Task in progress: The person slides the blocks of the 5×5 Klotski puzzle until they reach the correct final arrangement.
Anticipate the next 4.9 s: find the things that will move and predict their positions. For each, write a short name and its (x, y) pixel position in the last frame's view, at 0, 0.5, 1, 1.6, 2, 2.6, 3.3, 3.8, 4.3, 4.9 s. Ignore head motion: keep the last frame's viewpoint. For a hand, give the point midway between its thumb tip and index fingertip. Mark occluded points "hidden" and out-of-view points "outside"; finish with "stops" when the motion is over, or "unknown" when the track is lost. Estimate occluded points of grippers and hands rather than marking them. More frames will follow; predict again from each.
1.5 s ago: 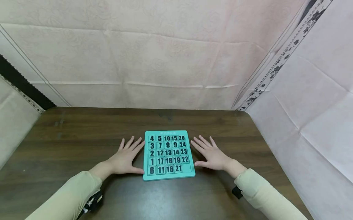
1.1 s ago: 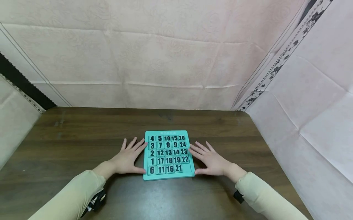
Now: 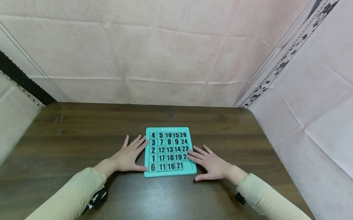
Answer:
teal number 22 tile: (186, 156) hidden hidden (186, 157) (187, 162) (188, 165) stops
teal number 23 tile: (185, 149) (185, 149) (185, 149) (185, 149) (185, 149) (185, 149) (186, 151) (186, 153) (186, 154) (187, 157)

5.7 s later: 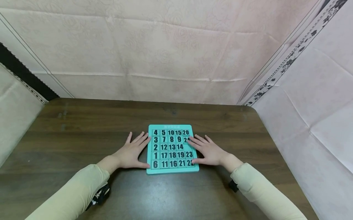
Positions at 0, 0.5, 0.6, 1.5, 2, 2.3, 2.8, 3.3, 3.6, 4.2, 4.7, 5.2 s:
teal number 20 tile: (186, 133) (186, 133) (186, 133) (186, 133) (186, 133) (186, 133) (186, 135) (186, 138) stops

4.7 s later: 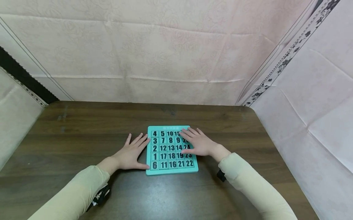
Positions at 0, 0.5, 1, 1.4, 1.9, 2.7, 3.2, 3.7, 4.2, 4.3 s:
teal number 15 tile: (178, 134) (180, 134) (183, 134) (185, 133) hidden hidden hidden hidden hidden hidden

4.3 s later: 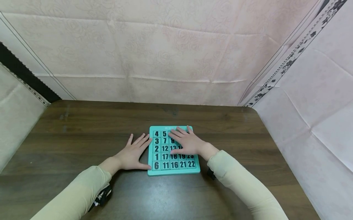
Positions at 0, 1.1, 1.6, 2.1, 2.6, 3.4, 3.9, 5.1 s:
teal number 5 tile: (164, 134) hidden (172, 134) hidden hidden hidden hidden hidden
teal number 4 tile: (157, 134) (157, 134) (157, 134) (157, 134) hidden hidden hidden (165, 134)

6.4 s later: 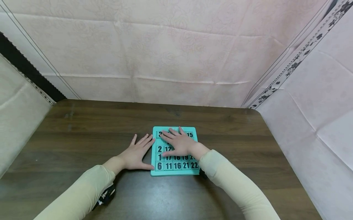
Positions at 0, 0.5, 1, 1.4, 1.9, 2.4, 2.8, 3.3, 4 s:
teal number 2 tile: (160, 149) (160, 149) hidden hidden hidden hidden (160, 141) stops

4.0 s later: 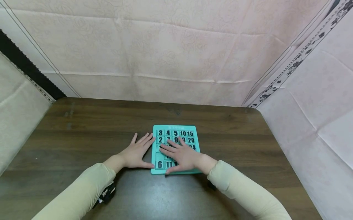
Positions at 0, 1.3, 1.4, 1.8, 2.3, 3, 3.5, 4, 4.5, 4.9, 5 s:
teal number 6 tile: (160, 164) hidden hidden (160, 159) (160, 158) stops
teal number 11 tile: (169, 164) (169, 164) (169, 164) (169, 164) (169, 164) hidden hidden hidden (161, 165) stops

